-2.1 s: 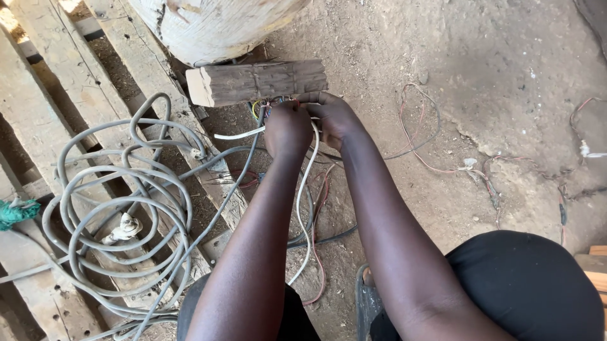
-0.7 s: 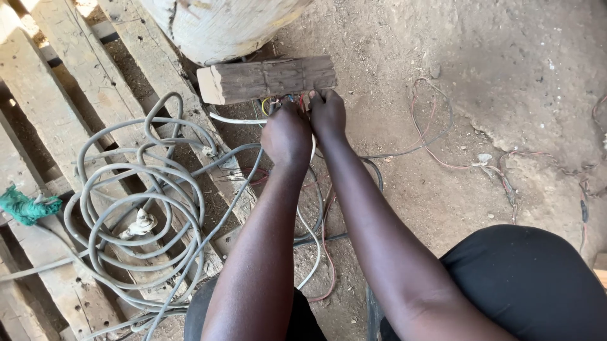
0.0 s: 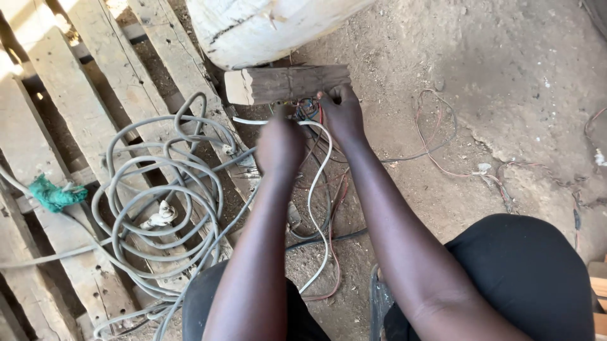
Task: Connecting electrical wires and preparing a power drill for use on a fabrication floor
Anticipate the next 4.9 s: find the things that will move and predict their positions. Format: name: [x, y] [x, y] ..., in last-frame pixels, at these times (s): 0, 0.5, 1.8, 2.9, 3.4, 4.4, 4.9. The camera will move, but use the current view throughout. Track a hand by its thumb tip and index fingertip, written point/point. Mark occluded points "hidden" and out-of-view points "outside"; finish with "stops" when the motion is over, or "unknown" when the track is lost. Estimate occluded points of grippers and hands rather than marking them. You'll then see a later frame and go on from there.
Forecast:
bunch of thin coloured wire ends: [303, 108] [289, 111] [292, 109] [301, 111] [304, 111] [293, 108] [292, 107]
left hand: [292, 123]/[295, 113] [282, 142]/[288, 137] [283, 141]/[288, 142] [294, 112]/[296, 116] [294, 112]/[304, 115] [294, 117]/[301, 117] [296, 112]/[299, 115]
right hand: [320, 95]/[326, 99] [310, 140]/[298, 119] [307, 141]/[297, 126] [317, 110]/[310, 107] [312, 100]/[308, 98] [305, 103]/[303, 99] [308, 105]/[305, 103]

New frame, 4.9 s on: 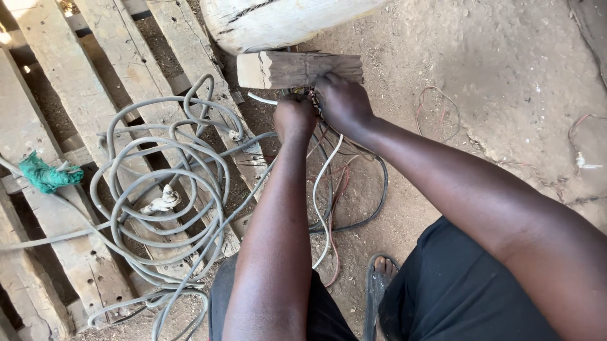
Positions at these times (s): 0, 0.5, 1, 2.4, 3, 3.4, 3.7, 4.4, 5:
left hand: [309, 100]/[311, 103] [313, 103]/[315, 105] [310, 102]/[308, 103] [316, 101]/[315, 103] [321, 108]/[319, 106] [313, 95]/[314, 101] [315, 97]/[314, 97] [318, 102]/[316, 105] [316, 103]/[315, 101]
right hand: [322, 92]/[318, 90] [321, 101]/[318, 99] [324, 101]/[323, 98] [325, 94]/[321, 94] [322, 100]/[315, 104] [319, 112]/[321, 97] [325, 106]/[322, 95] [322, 89]/[320, 91] [325, 94]/[324, 95]

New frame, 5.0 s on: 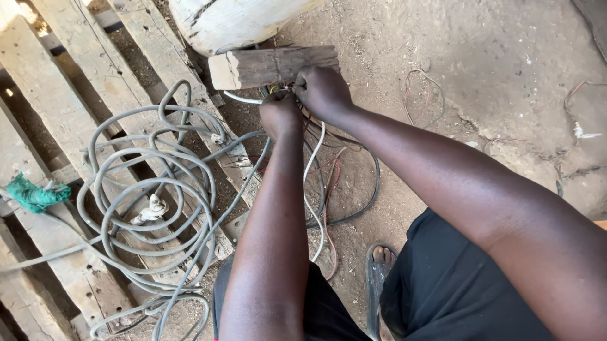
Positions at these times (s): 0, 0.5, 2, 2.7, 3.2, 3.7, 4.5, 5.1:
bunch of thin coloured wire ends: [285, 88] [287, 90] [298, 89] [296, 88] [283, 91] [284, 92] [293, 90] [282, 91]
left hand: [290, 98]/[290, 96] [283, 99]/[279, 96] [291, 89]/[293, 93] [285, 86]/[291, 91] [274, 93]/[279, 95] [281, 93]/[282, 92] [289, 92]/[282, 94] [280, 94]/[275, 96]
right hand: [298, 88]/[298, 89] [300, 88]/[299, 91] [311, 86]/[308, 84] [311, 87]/[301, 84] [301, 100]/[290, 86] [290, 92]/[284, 88] [302, 92]/[292, 85] [288, 91]/[284, 93]

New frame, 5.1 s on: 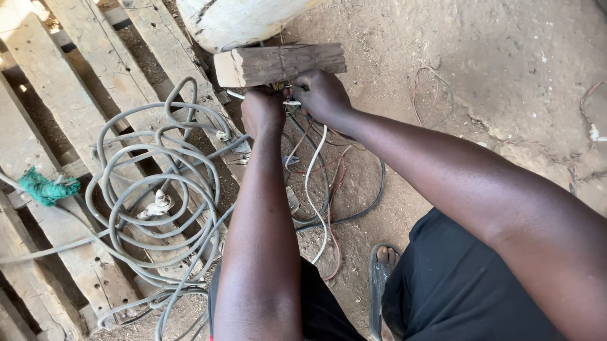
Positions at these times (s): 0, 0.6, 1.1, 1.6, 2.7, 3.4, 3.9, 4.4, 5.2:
bunch of thin coloured wire ends: [286, 92] [291, 105] [291, 105] [291, 105] hidden hidden hidden hidden hidden
left hand: [285, 95]/[280, 97] [240, 100]/[240, 106] [160, 331]/[182, 309] outside unknown
right hand: [292, 93]/[289, 94] [278, 94]/[276, 95] outside unknown

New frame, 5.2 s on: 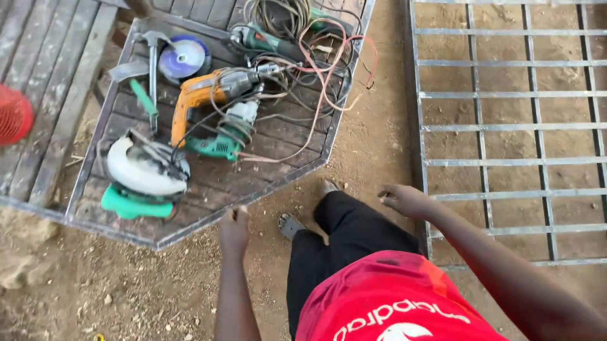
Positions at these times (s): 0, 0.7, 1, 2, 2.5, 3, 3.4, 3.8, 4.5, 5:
orange power drill with cord: [216, 87] [216, 87] [216, 87] [212, 91] [205, 81] outside outside outside [587, 116] [599, 296]
left hand: [249, 213]/[250, 224] [226, 118]/[218, 116] [201, 135]/[188, 119] [212, 158]/[207, 155] [171, 130]/[165, 131] outside outside [296, 88]/[289, 79] [283, 177]/[267, 138] [321, 224]/[309, 226]
right hand: [380, 203]/[380, 199] [269, 106]/[267, 76] [295, 110]/[294, 113] [256, 84]/[254, 71] [253, 96]/[256, 87] [219, 52]/[214, 38] outside outside [574, 94]/[595, 92] [538, 297]/[537, 291]

